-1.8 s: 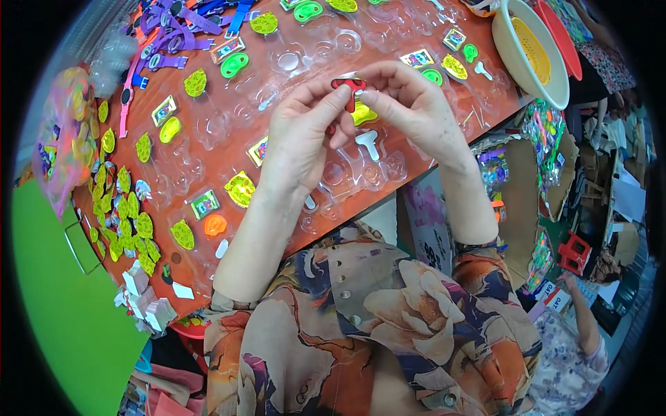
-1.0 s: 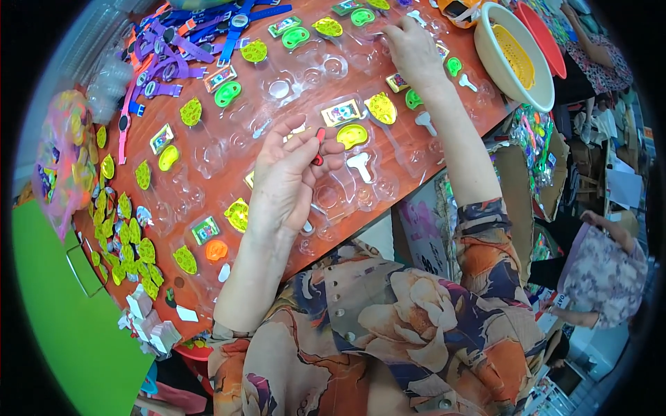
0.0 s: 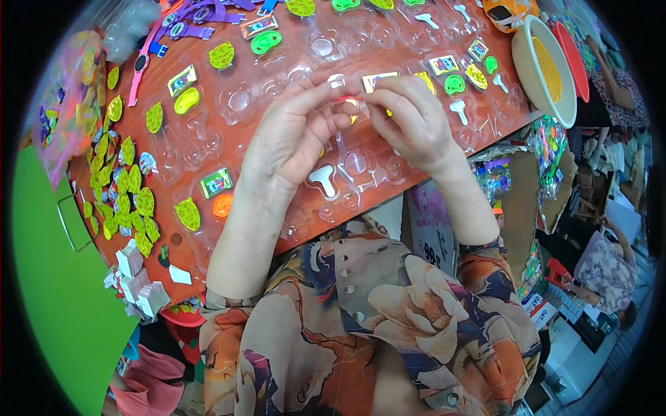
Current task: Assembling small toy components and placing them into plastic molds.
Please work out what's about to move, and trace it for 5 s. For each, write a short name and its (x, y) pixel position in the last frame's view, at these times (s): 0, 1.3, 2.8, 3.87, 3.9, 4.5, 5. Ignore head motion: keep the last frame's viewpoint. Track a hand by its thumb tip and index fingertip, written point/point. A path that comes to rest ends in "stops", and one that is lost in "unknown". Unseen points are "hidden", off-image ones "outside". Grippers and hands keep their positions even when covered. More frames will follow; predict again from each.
red and white T-shaped card: (349, 99) hidden hidden hidden hidden (362, 23) (362, 23)
red and white T-shaped card: hidden hidden hidden (128, 255) (133, 246) (248, 168) (277, 56)
red and white T-shaped card: hidden hidden hidden (127, 257) (132, 249) (249, 171) (232, 177)
red and white T-shaped card: hidden hidden hidden (127, 261) (133, 253) (249, 176) (226, 182)
left hand: (327, 83)/(335, 74) (325, 59)/(324, 52) (124, 293)/(123, 292) (126, 270)/(131, 265) (131, 261)/(137, 256) (238, 179)/(248, 181) (214, 182)/(226, 181)
right hand: (371, 111)/(373, 95) (377, 21)/(377, 14) (377, 105)/(367, 95) (237, 215)/(215, 213) (226, 222)/(203, 223) (269, 194)/(257, 182) (297, 61)/(291, 52)

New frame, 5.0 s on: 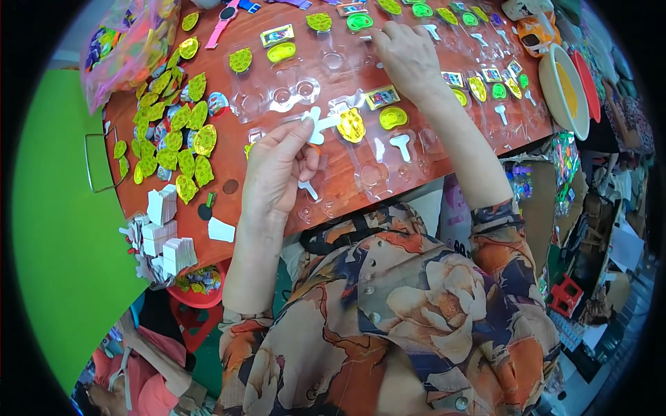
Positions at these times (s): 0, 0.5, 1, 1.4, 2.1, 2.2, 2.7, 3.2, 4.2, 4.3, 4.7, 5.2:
red and white T-shaped card: (323, 124) (310, 121) (290, 80) (285, 77) (285, 77) (285, 77) (285, 77) (285, 77) (285, 77) (285, 77) (285, 77) hidden
red and white T-shaped card: (315, 127) (300, 124) (253, 131) (276, 176) hidden hidden hidden hidden hidden hidden hidden hidden
bunch of colorful capsules: hidden hidden hidden hidden hidden hidden hidden hidden outside outside outside (348, 81)
left hand: (306, 123)/(313, 128) (292, 116)/(303, 125) (242, 131)/(254, 134) (265, 174)/(273, 172) (135, 261)/(134, 257) (129, 269)/(127, 266) (110, 184)/(103, 177) outside outside outside outside (385, 109)/(343, 61)
right hand: (383, 46)/(379, 38) (340, 116)/(317, 104) (317, 87)/(306, 74) (312, 86)/(296, 78) (457, 128)/(454, 115) (474, 128)/(476, 112) (543, 146)/(546, 143) (543, 131)/(545, 124) (541, 133)/(541, 126) (540, 132)/(540, 125) (538, 131)/(538, 123) (545, 156)/(549, 147)

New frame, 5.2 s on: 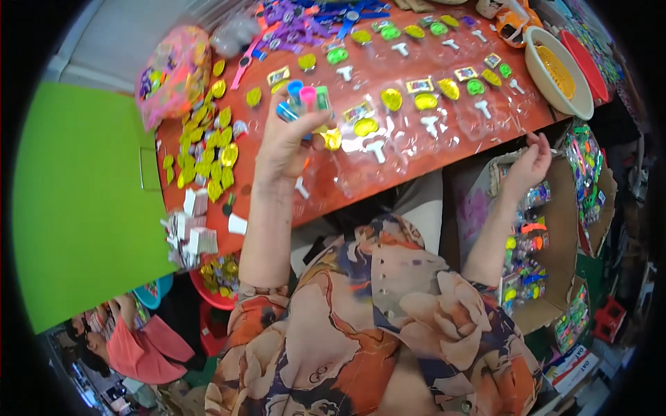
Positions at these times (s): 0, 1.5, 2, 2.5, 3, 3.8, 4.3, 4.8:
red and white T-shaped card: (302, 187) (298, 183) (297, 185) (297, 185) (298, 179) (298, 173) (301, 182) (307, 178)
bunch of colorful capsules: (303, 101) (240, 185) (244, 189) (244, 189) (245, 187) (248, 186) stops
green capsule: (323, 100) (252, 174) (256, 176) (256, 176) (267, 165) hidden hidden hidden
left hand: (327, 114)/(303, 89) (256, 188)/(237, 171) (259, 191)/(241, 172) (257, 191)/(242, 173) (258, 188)/(242, 170) (263, 188)/(249, 172) stops
right hand: (536, 145)/(539, 135) (298, 172)/(301, 163) (299, 164)/(301, 156) (303, 150)/(303, 156) (303, 179)/(303, 169) (301, 175)/(310, 170) (302, 176)/(306, 167) (304, 185)/(304, 172)

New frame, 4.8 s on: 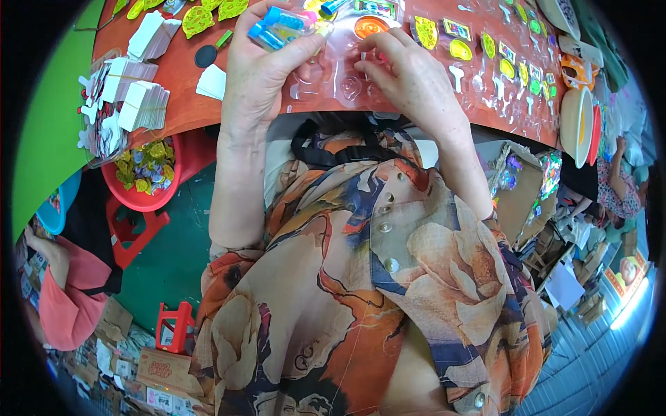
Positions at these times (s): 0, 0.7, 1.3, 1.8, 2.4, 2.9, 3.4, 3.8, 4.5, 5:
bunch of colorful capsules: (285, 28) (287, 34) (273, 35) (241, 61) (239, 78) (246, 78) (246, 80) (300, 84) (342, 79) (340, 85)
pink capsule: hidden hidden (398, 49) (371, 63) stops
blue capsule: (333, 5) (333, 5) (333, 5) (333, 5) (333, 5) (377, 23) (471, 54) (478, 87) (475, 83) (460, 76)
yellow capsule: (323, 30) (320, 36) (317, 41) (276, 61) (270, 80) (282, 83) (292, 84) (365, 99) (411, 103) (406, 106)
left hand: (316, 37)/(285, 8) (326, 32)/(295, 3) (306, 44)/(278, 13) (273, 62)/(240, 37) (265, 77)/(235, 50) (274, 82)/(244, 53) (266, 88)/(240, 52) (316, 107)/(293, 47) (362, 102)/(343, 51) (359, 107)/(343, 58)
right hand: (363, 65)/(369, 49) (369, 54)/(374, 35) (385, 67)/(401, 31) (368, 47)/(384, 36) (407, 9)/outside (369, 25)/(378, 10) (470, 58)/(473, 42) (474, 97)/(485, 86) (464, 91)/(477, 93) (452, 89)/(461, 87)

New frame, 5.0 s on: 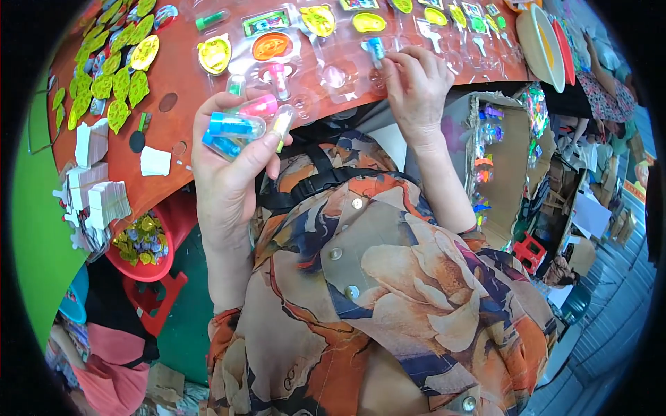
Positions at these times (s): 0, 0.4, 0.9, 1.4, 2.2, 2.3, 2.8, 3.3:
bunch of colorful capsules: (243, 123) (233, 110) (238, 91) (225, 92) (169, 133) (168, 136) (162, 138) (169, 101)
yellow capsule: (281, 127) (251, 115) (279, 105) (470, 56) (423, 17) stops
green capsule: (211, 20) (211, 20) (211, 20) (211, 20) (211, 20) (213, 18) (214, 16) outside
left hand: (269, 136)/(239, 94) (257, 121)/(230, 81) (258, 92)/(244, 62) (239, 100)/(225, 61) (191, 146)/(164, 109) (189, 148)/(162, 114) (180, 149)/(158, 116) (191, 110)/(168, 81)
right hand: (384, 64)/(392, 58) (327, 87)/(321, 61) (323, 114)/(314, 91) (470, 67)/(474, 63) (241, 17)/(236, 10) (237, 16)/(234, 8) (232, 13)/(230, 4) outside

